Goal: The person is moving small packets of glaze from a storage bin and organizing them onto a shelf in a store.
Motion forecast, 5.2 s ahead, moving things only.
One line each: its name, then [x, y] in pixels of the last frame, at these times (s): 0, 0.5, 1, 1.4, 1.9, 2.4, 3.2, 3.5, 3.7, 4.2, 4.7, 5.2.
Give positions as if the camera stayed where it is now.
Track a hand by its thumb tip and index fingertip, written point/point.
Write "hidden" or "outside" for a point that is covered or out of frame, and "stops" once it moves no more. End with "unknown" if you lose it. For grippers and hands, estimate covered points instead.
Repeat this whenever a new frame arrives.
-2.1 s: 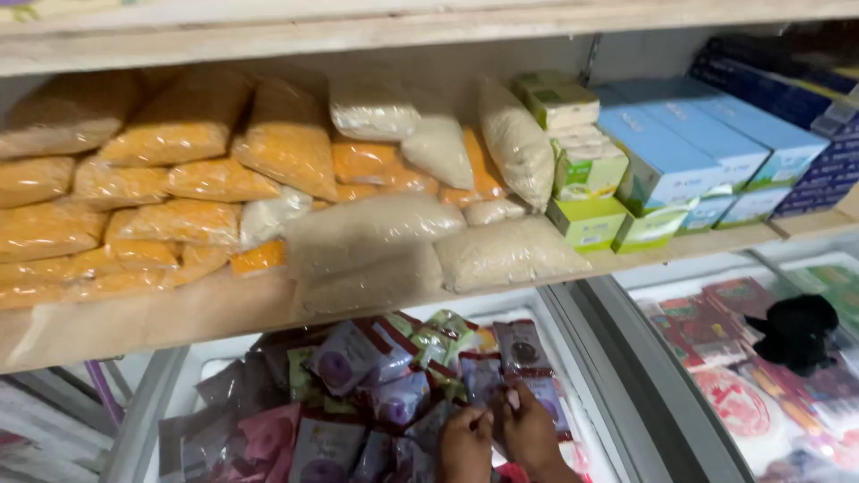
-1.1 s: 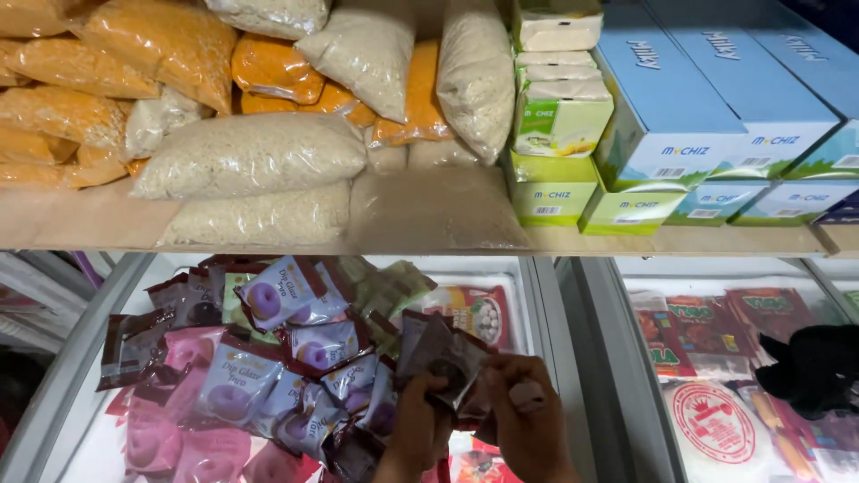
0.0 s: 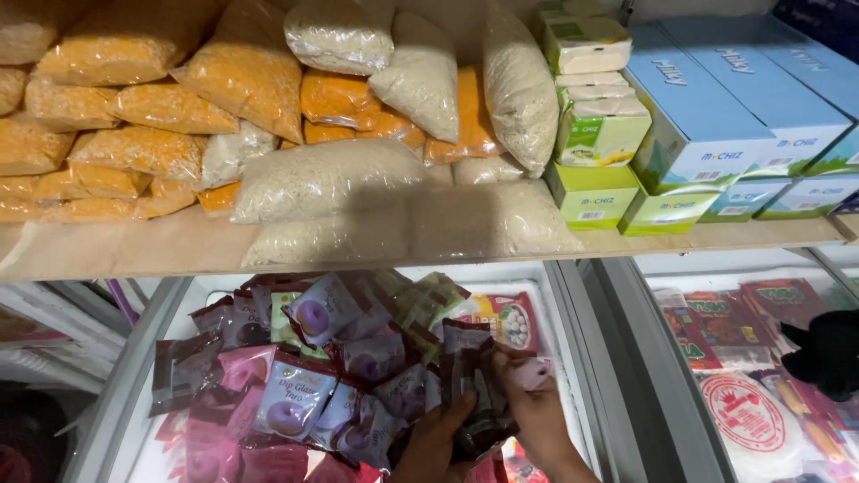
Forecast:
dark chocolate glaze packet: [481, 396] [477, 389] [461, 340] [466, 349] [484, 351] [542, 357] [524, 351] [515, 335] [533, 351] [548, 365] [517, 329] [506, 344]
small pink cloth: [533, 374] [497, 358] [473, 428] [500, 379] [519, 375] [577, 316] [573, 335] [590, 336] [588, 316] [623, 330] [595, 334] [579, 336]
left hand: [465, 387]/[479, 388] [498, 422]/[481, 373] [443, 345]/[446, 343] [488, 357]/[498, 353] [489, 345]/[514, 349] [534, 338]/[537, 362] [496, 325]/[520, 323] [496, 341]/[517, 334] [523, 341]/[516, 328] [535, 321]/[518, 330] [511, 279]/[500, 289] [495, 262]/[492, 277]
right hand: [507, 360]/[491, 363] [495, 343]/[492, 345] [470, 412]/[453, 379] [492, 366]/[482, 331] [507, 355]/[505, 327] [565, 316]/[557, 293] [536, 325]/[527, 304] [567, 321]/[548, 307] [575, 325]/[544, 316] [620, 318]/[573, 317] [564, 339]/[552, 337] [549, 356]/[524, 332]

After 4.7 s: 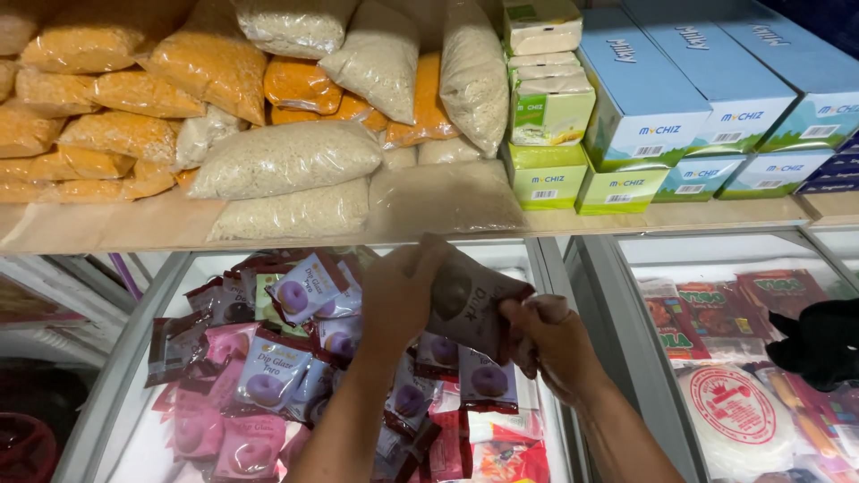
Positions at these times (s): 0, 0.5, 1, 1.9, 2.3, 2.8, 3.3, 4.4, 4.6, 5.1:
dark chocolate glaze packet: [470, 303] [455, 316] [456, 240] outside outside outside outside outside outside outside
small pink cloth: [545, 310] [513, 306] [531, 234] outside outside outside outside outside outside outside
left hand: [445, 250]/[441, 261] [426, 233]/[432, 249] [432, 183]/[437, 188] outside outside outside outside outside stops
right hand: [513, 313]/[507, 313] [483, 323]/[465, 302] [490, 235]/[472, 224] outside outside outside outside outside outside outside

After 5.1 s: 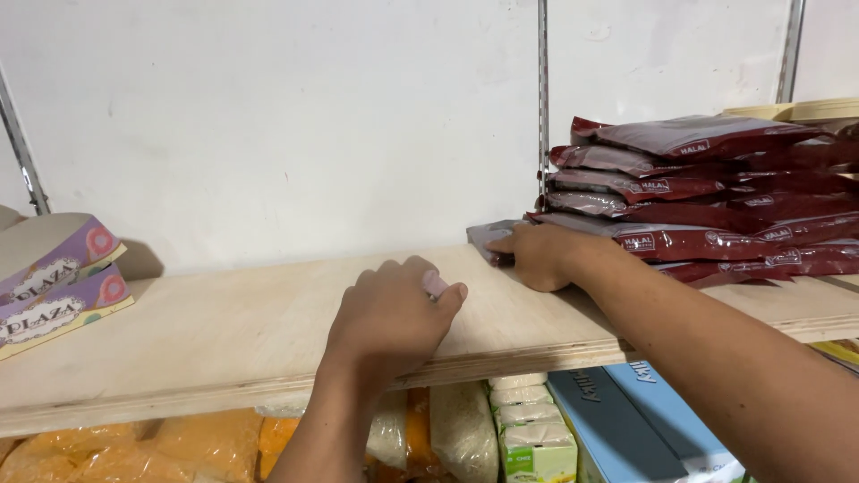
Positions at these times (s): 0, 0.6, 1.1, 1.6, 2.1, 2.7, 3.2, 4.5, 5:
dark chocolate glaze packet: [497, 240] [494, 237] [497, 260] hidden hidden hidden hidden hidden hidden
small pink cloth: [434, 283] [434, 279] [458, 417] outside outside hidden hidden hidden hidden
left hand: [459, 287]/[430, 289] [459, 284]/[429, 290] [435, 273]/[427, 251] outside outside outside outside outside outside
right hand: [519, 272]/[486, 245] [525, 268]/[492, 237] [504, 234]/[483, 195] outside outside outside outside outside outside

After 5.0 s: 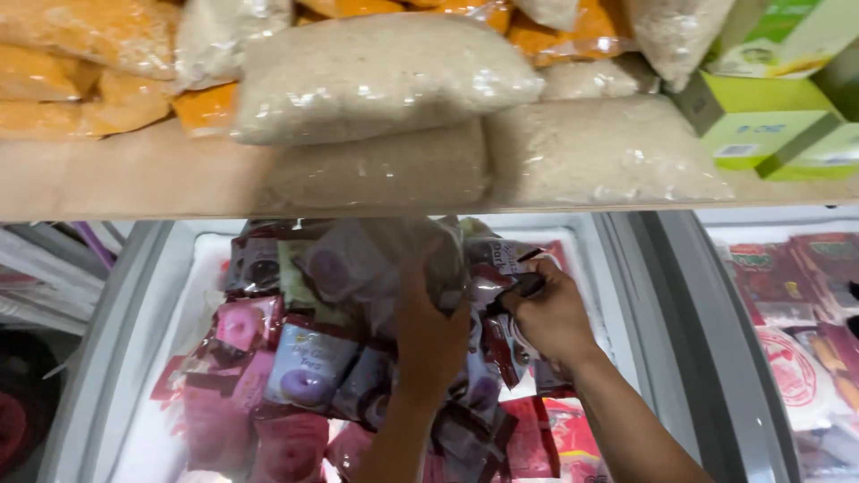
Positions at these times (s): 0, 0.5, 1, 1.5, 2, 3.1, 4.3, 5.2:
dark chocolate glaze packet: [440, 268] [490, 294] [539, 347] [646, 363] [670, 351] [598, 345] [577, 380] [556, 401]
small pink cloth: hidden hidden hidden [690, 368] [727, 360] hidden [639, 353] hidden
bunch of dark glaze packets: [499, 279] [522, 291] [491, 298] stops
left hand: [456, 289]/[424, 243] [494, 309]/[473, 272] [510, 350]/[544, 355] [641, 417]/[646, 358] [654, 333]/[641, 314] [582, 343]/[595, 353] [552, 382]/[540, 378] [563, 431]/[558, 371]
right hand: [505, 299]/[513, 269] [553, 316]/[562, 288] [582, 390]/[585, 379] [680, 320]/[656, 310] [730, 360]/[716, 320] [642, 400]/[632, 355] [645, 363]/[623, 335] [574, 373]/[557, 373]

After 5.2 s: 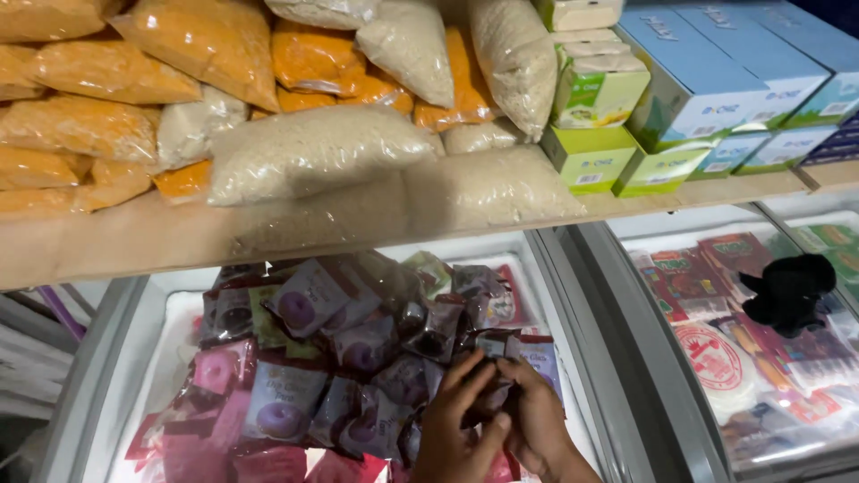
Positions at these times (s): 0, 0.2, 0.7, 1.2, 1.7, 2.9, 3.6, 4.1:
dark chocolate glaze packet: [486, 382] [474, 398] [463, 397] [476, 414] [463, 412] [464, 386] [487, 364] [480, 407]
small pink cloth: hidden hidden [501, 337] [489, 376] [478, 405] [467, 379] hidden hidden
left hand: [493, 406]/[482, 355] [431, 364]/[429, 342] [424, 353]/[449, 361] [438, 362]/[465, 352] [468, 365]/[471, 367] [442, 353]/[453, 382] [482, 392]/[484, 380] [469, 376]/[481, 366]
right hand: [498, 357]/[487, 361] [493, 371]/[473, 354] [495, 339]/[509, 323] [485, 392]/[485, 370] [491, 419]/[467, 392] [480, 414]/[470, 394] [528, 339]/[495, 339] [491, 366]/[486, 376]

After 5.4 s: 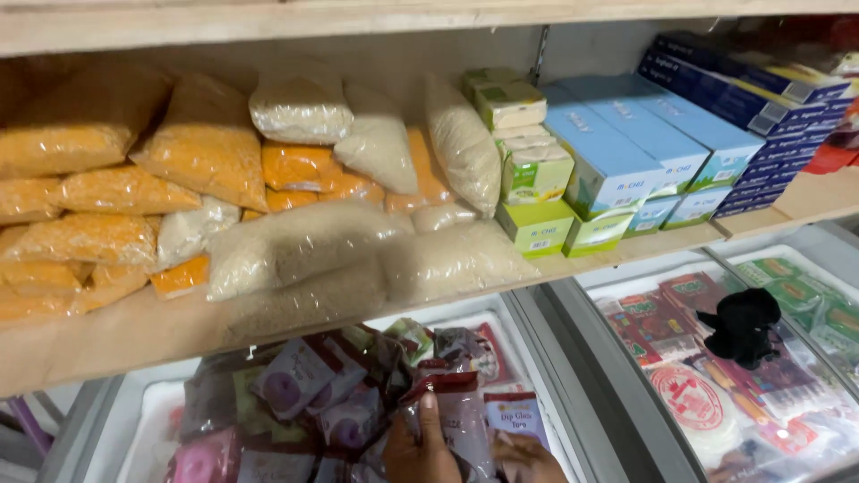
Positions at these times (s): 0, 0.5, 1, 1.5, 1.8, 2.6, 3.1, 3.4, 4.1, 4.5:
dark chocolate glaze packet: [454, 423] [535, 224] outside [514, 1] [509, 9] outside outside outside [443, 4] outside
small pink cloth: hidden [639, 308] outside outside hidden hidden hidden hidden hidden hidden
left hand: [429, 399]/[430, 392] [557, 236]/[497, 186] outside outside outside outside outside outside outside outside

